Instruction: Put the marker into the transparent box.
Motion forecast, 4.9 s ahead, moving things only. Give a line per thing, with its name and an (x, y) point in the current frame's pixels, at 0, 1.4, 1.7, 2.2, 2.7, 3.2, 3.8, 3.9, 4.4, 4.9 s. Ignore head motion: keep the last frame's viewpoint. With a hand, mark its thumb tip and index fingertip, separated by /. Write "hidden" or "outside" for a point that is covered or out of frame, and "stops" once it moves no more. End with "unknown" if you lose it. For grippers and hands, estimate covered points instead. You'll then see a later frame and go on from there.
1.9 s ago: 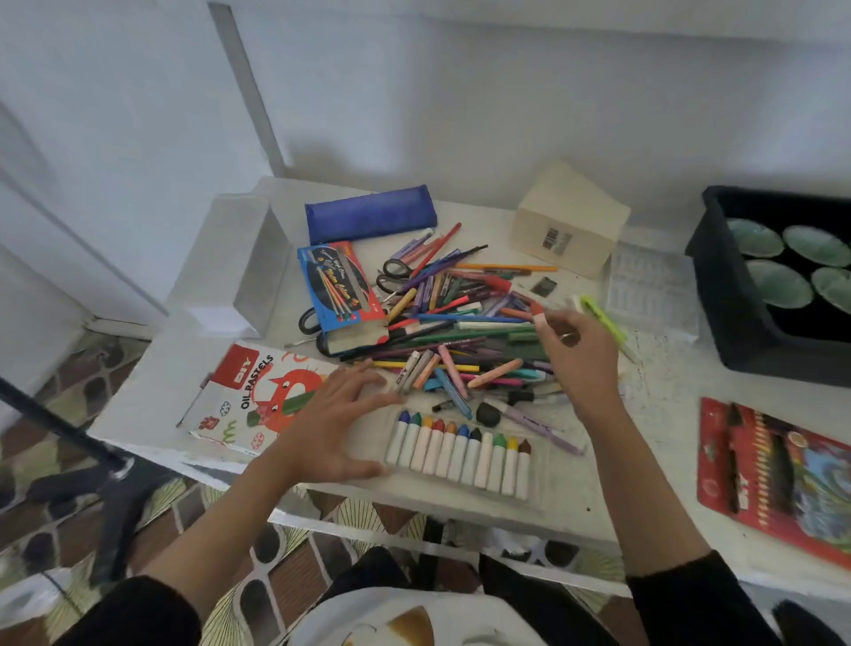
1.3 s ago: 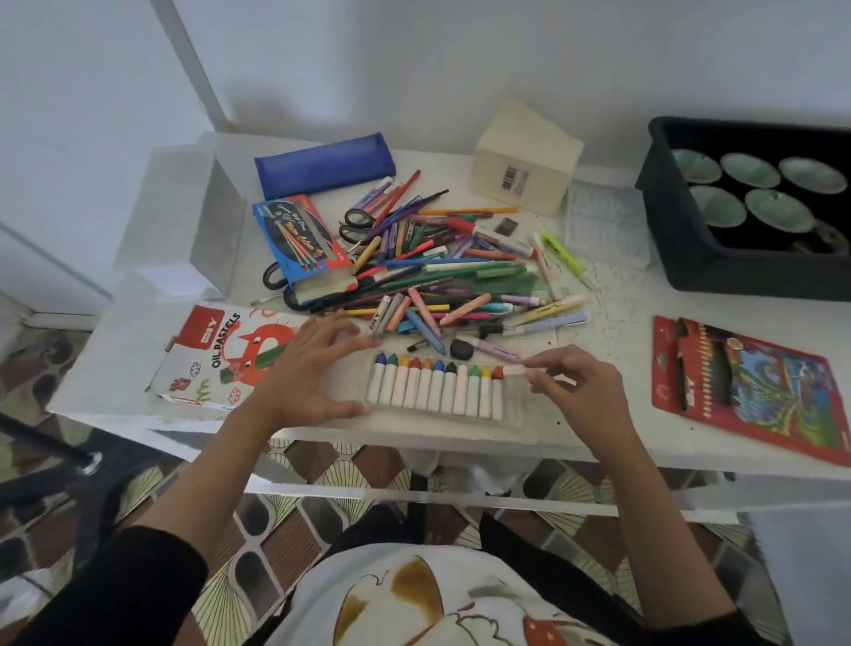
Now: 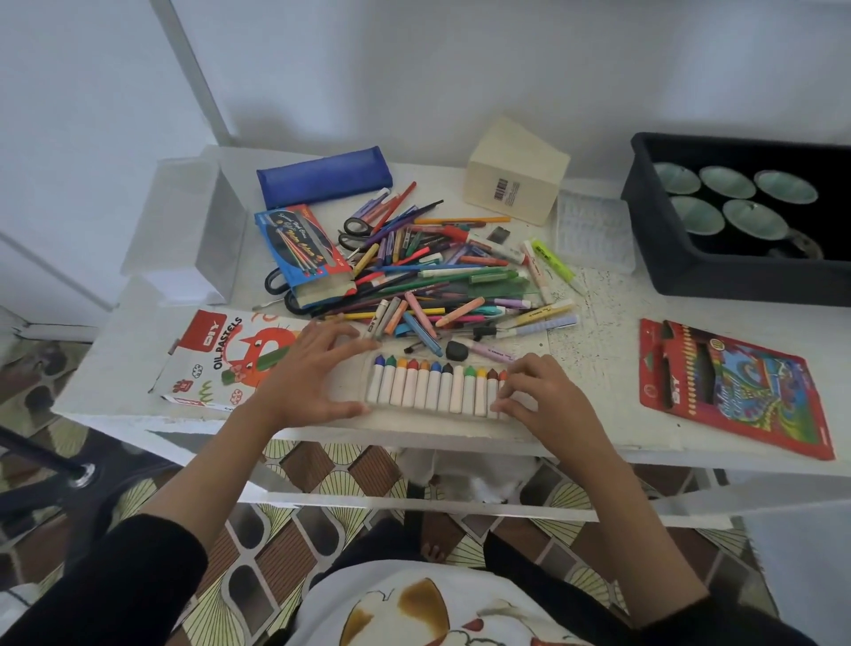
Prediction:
clear tray of oil pastels: (437, 389) (429, 336) (439, 308) (420, 260) (438, 236) (470, 242) (475, 247) (463, 247) hidden hidden
blue and red cardboard box: (302, 253) (298, 254) (298, 254) (324, 236) (317, 212) (369, 262) (380, 287) (387, 285) (396, 292) (380, 293)
left hand: (370, 402)/(378, 338) (288, 284)/(342, 241) (283, 273)/(352, 253) (312, 264)/(357, 204) (345, 255)/(385, 184) (423, 296)/(435, 220) (448, 294)/(417, 223) (452, 288)/(416, 221) (468, 279)/(406, 209) (400, 266)/(376, 211)
right hand: (492, 405)/(503, 401) (446, 373)/(448, 306) (449, 345)/(456, 279) (431, 295)/(425, 231) (439, 262)/(432, 199) (442, 276)/(442, 177) (446, 261)/(480, 205) (433, 271)/(464, 216) (451, 243)/(450, 198) (420, 235)/(421, 190)

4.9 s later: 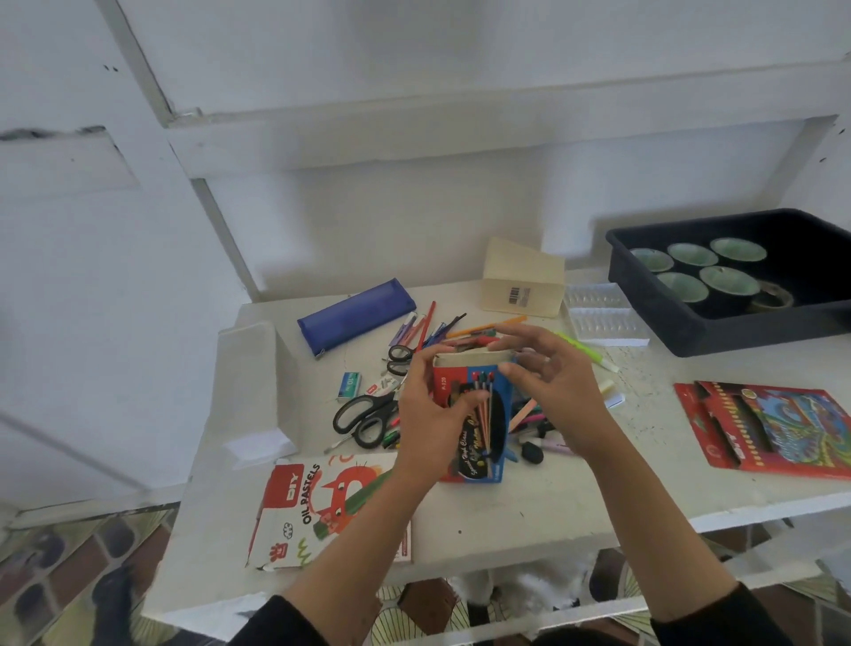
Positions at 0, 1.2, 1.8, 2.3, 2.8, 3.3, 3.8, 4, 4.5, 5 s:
blue and red cardboard box: (472, 420) (316, 426) (322, 425) (327, 426) (326, 434) (319, 441) (319, 431) stops
thin blue paintbrush: hidden hidden (395, 333) (381, 302) (326, 353) hidden hidden hidden hidden hidden
left hand: (483, 391)/(458, 351) (330, 401)/(296, 380) (339, 399)/(307, 369) (300, 371)/(304, 359) (302, 380)/(300, 359) (305, 379)/(297, 356) (320, 386)/(297, 356) (320, 381)/(281, 342) (306, 373)/(268, 356) (297, 370)/(293, 359)
right hand: (501, 364)/(497, 329) (407, 374)/(400, 373) (385, 305)/(381, 303) (423, 242)/(420, 247) (315, 323)/(311, 311) (321, 358)/(311, 345) (334, 339)/(322, 319) (336, 336)/(317, 338) (328, 353)/(313, 346) (336, 366)/(319, 355)

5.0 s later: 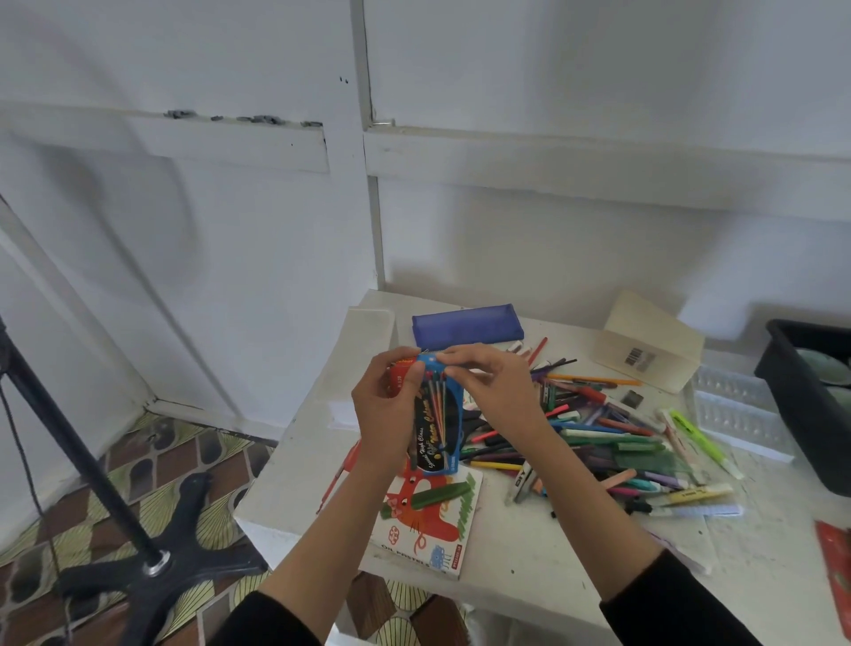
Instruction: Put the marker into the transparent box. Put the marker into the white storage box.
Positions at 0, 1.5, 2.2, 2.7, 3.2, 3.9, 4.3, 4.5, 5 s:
blue and red cardboard box: (431, 414) outside outside outside outside outside hidden hidden hidden
translucent compartment organizer box: (359, 353) (359, 353) (359, 353) (359, 353) (359, 353) (359, 353) (359, 353) (359, 353) (380, 329)
left hand: (416, 361)/(417, 350) (778, 496)/(785, 475) outside outside outside (634, 454)/(663, 453) (413, 381)/(404, 353) (390, 373)/(346, 336) (390, 363)/(345, 308)
right hand: (449, 368)/(439, 353) (777, 630)/outside outside outside outside (724, 511)/(707, 506) (508, 429)/(493, 432) (457, 407)/(442, 408) (403, 356)/(435, 322)

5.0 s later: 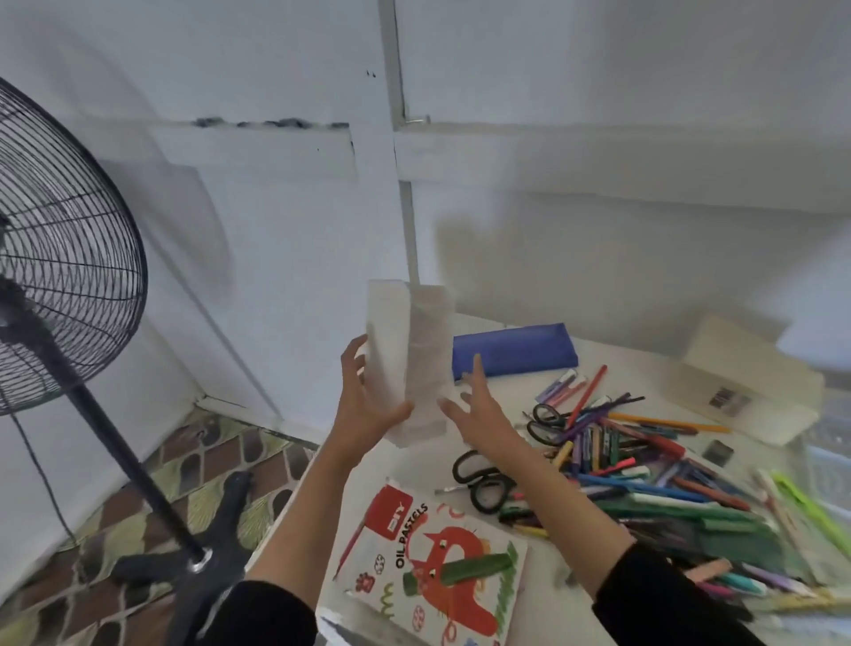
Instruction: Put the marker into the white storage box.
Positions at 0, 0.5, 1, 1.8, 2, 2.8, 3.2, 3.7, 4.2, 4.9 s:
purple marker: (556, 386) (556, 386) (556, 386) (556, 386) (556, 386) (559, 373) (533, 364) (472, 341) (384, 370) (371, 366)
coral red marker: (566, 393) (566, 393) (566, 393) (566, 393) (566, 393) (573, 374) (571, 353) (525, 323) (451, 347) (395, 366)
left hand: (419, 403)/(369, 338) (422, 420)/(365, 332) (418, 414)/(364, 352) (532, 390)/(544, 385) (539, 376)/(543, 372) (563, 378)/(550, 374) (531, 361)/(527, 349) (444, 328)/(458, 307) (364, 378)/(375, 366) (354, 380)/(370, 359)
right hand: (434, 395)/(473, 352) (407, 413)/(427, 363) (435, 420)/(436, 378) (599, 402)/(580, 395) (598, 385)/(593, 382) (562, 376)/(582, 365) (579, 332)/(587, 321) (531, 286)/(532, 277) (452, 341)/(448, 333) (394, 365)/(385, 359)

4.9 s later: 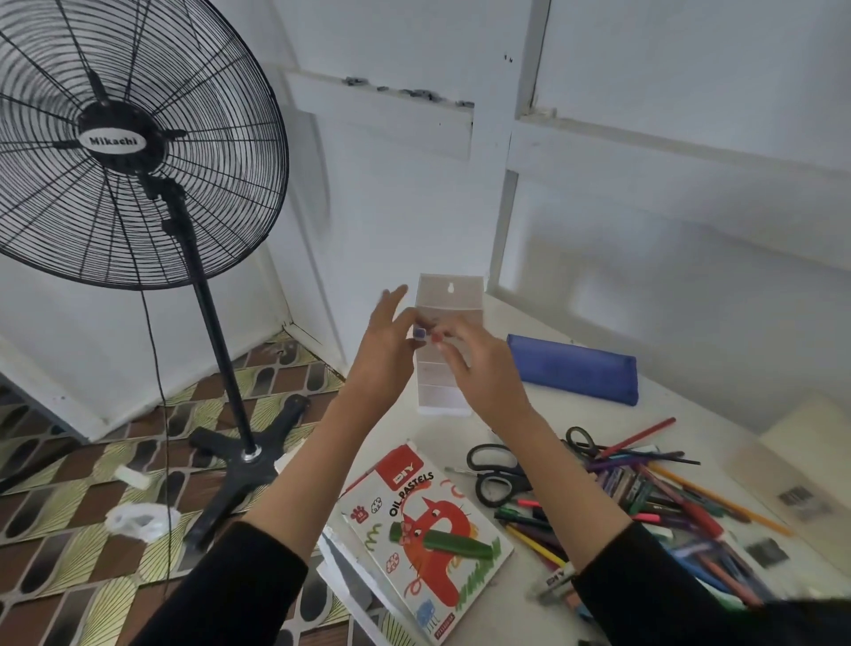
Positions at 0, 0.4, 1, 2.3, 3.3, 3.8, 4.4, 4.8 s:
purple marker: (419, 332) (420, 330) hidden hidden hidden (459, 340) hidden hidden
yellow marker: hidden hidden hidden outside outside (810, 503) (500, 318) (443, 330)
pale blue marker: hidden hidden hidden outside outside outside (561, 349) (484, 342)
left hand: (402, 340)/(421, 326) (404, 335)/(430, 327) (429, 323)/(435, 329) outside outside (833, 501)/(824, 481) (503, 321)/(500, 305) (450, 333)/(454, 318)
right hand: (439, 337)/(433, 330) (435, 332)/(432, 314) (443, 351)/(440, 319) outside outside outside (567, 358)/(585, 349) (487, 348)/(488, 348)

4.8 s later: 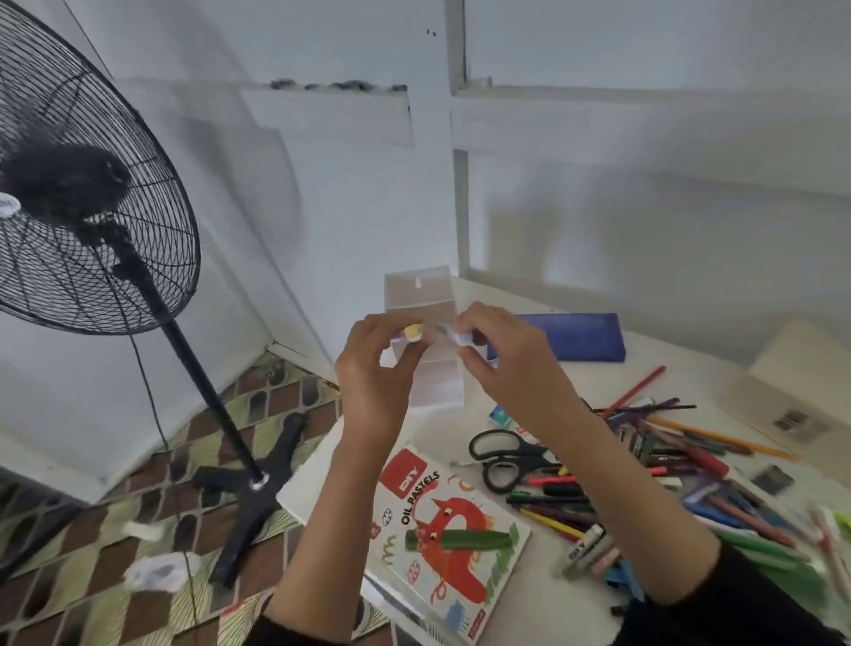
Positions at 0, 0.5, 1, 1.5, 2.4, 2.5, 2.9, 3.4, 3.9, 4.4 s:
pale blue marker: (459, 336) (438, 332) hidden hidden (433, 328) stops
pale peach marker: (840, 565) (840, 565) (840, 565) (840, 565) (840, 565) (840, 565) (840, 565) (849, 544) outside outside
left hand: (424, 333)/(424, 318) (424, 341)/(430, 322) (434, 328)/(454, 314) (424, 319)/(435, 317) (741, 609)/(746, 621) (763, 623)/(784, 628) outside/(844, 550) outside/(810, 513) outside outside
right hand: (464, 340)/(465, 340) (433, 325)/(432, 317) (442, 324)/(442, 316) (459, 359)/(437, 315) outside outside outside outside outside outside

